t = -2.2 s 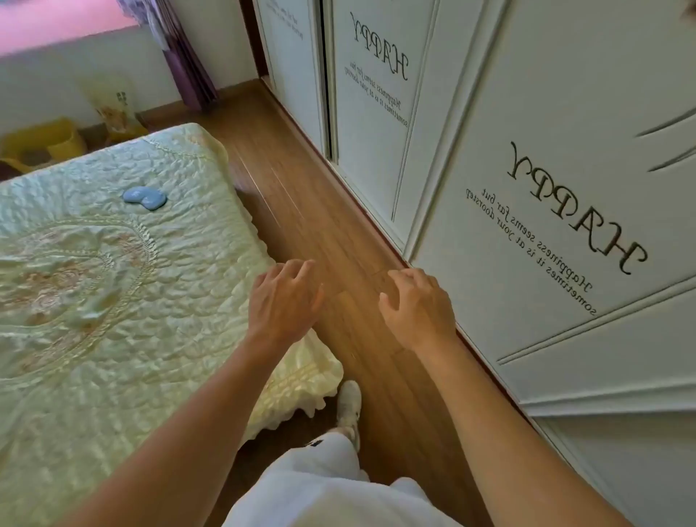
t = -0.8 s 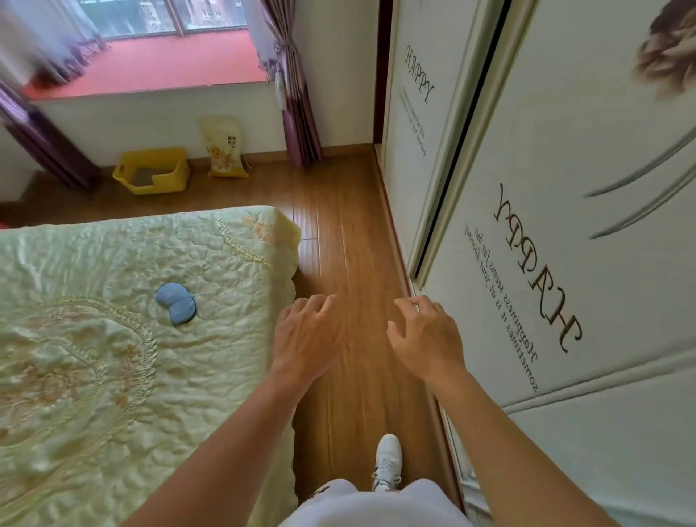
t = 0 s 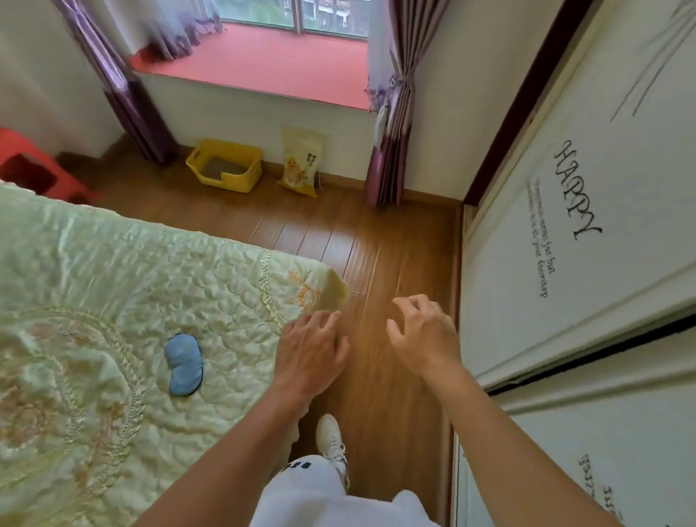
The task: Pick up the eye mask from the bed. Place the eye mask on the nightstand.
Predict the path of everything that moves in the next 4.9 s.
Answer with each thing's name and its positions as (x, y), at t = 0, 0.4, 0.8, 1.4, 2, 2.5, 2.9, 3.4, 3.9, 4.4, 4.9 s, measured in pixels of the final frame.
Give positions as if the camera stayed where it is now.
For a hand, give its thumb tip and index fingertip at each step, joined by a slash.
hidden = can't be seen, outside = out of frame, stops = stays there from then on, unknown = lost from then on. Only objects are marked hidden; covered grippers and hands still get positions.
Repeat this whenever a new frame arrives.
blue eye mask: (185, 364) (185, 364) (185, 364) (185, 364) (185, 364) (176, 365) (157, 340) (126, 262) (111, 261) (99, 273) (79, 311)
left hand: (345, 337)/(338, 315) (286, 250)/(277, 243) (234, 249)/(219, 248) (177, 324)/(150, 331) (205, 388)/(184, 387) (202, 384)/(176, 384) (164, 349)/(157, 352) (128, 257)/(136, 260) (102, 260)/(105, 243) (92, 267)/(97, 267) (74, 302)/(74, 309)
right hand: (387, 320)/(395, 303) (317, 231)/(319, 223) (254, 221)/(249, 212) (195, 280)/(182, 276) (205, 373)/(182, 368) (189, 367)/(179, 373) (147, 335)/(144, 338) (86, 257)/(81, 257) (119, 238)/(75, 251) (124, 240)/(70, 251) (86, 271)/(82, 280)

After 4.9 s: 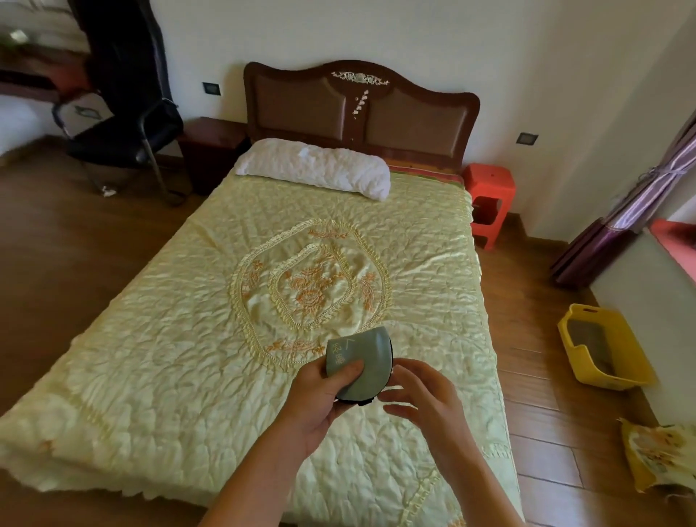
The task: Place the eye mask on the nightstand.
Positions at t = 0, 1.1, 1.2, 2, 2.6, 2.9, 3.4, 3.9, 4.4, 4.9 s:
blue eye mask: (360, 365) outside outside outside outside outside outside outside outside outside
left hand: (363, 368)/(362, 360) outside outside outside outside outside outside outside outside outside
right hand: (393, 365)/(384, 364) outside outside outside outside outside outside outside outside outside

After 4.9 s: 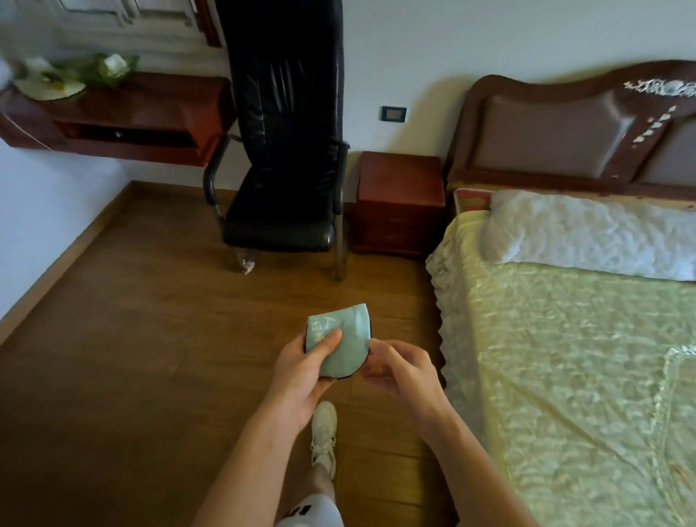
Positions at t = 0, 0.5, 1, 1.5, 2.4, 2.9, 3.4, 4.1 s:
blue eye mask: (339, 340) (343, 185) (387, 130) (413, 93) (408, 108) (401, 155) (400, 170) (399, 168)
left hand: (342, 336)/(340, 330) (344, 179)/(343, 186) (389, 123)/(387, 129) (415, 86)/(411, 96) (407, 107)/(405, 112) (399, 155)/(398, 157) (399, 172)/(397, 170) (403, 181)/(400, 172)
right hand: (369, 342)/(357, 348) (362, 178)/(356, 193) (401, 129)/(395, 137) (426, 93)/(420, 99) (414, 106)/(413, 114) (408, 156)/(409, 158) (413, 174)/(413, 176) (419, 177)/(419, 176)

